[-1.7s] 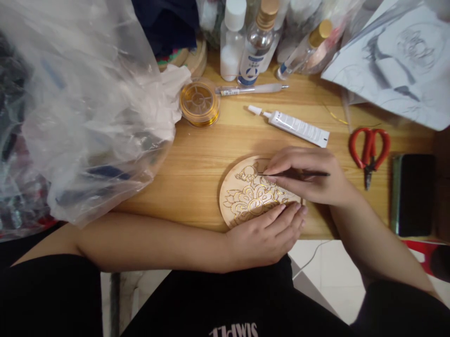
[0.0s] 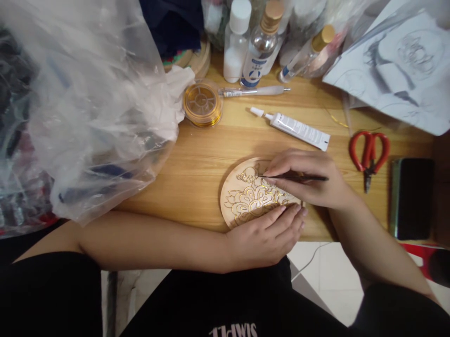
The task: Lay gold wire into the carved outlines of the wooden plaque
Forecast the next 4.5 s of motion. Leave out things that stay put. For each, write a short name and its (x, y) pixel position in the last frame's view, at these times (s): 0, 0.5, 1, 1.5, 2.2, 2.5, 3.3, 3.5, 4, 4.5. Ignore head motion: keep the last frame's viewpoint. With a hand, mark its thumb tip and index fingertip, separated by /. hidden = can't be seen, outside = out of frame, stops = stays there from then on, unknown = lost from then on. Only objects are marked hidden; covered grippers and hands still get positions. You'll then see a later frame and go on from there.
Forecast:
left hand: (291, 245)/(304, 222) (290, 244)/(304, 222) (292, 244)/(304, 222) (292, 244)/(305, 222) (288, 255)/(305, 235) (289, 253)/(304, 234) (291, 255)/(304, 237) (298, 261)/(305, 246) (253, 186)/(254, 179) (252, 185)/(255, 181)

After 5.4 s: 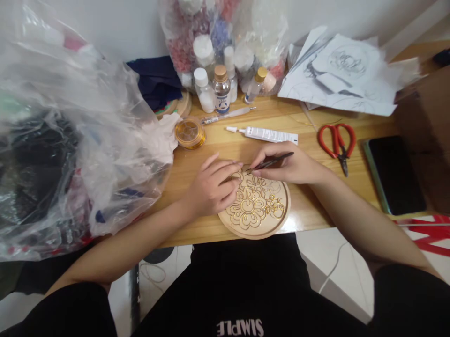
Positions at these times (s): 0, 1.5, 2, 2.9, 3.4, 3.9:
black tweezers: (270, 162) (280, 152) (288, 148) (291, 142) (298, 137) (304, 126)
round wooden plaque with floral design: (253, 201) (253, 201) (253, 198) (253, 194) (255, 179) (256, 180)
left hand: (236, 185)/(239, 185) (236, 187)/(241, 184) (242, 215)/(241, 183) (237, 234)/(244, 179) (240, 215)/(244, 164) (249, 179)/(243, 167)
right hand: (254, 175)/(253, 171) (260, 165)/(262, 161) (268, 161)/(268, 157) (272, 155)/(270, 149) (279, 147)/(275, 141) (284, 133)/(283, 132)

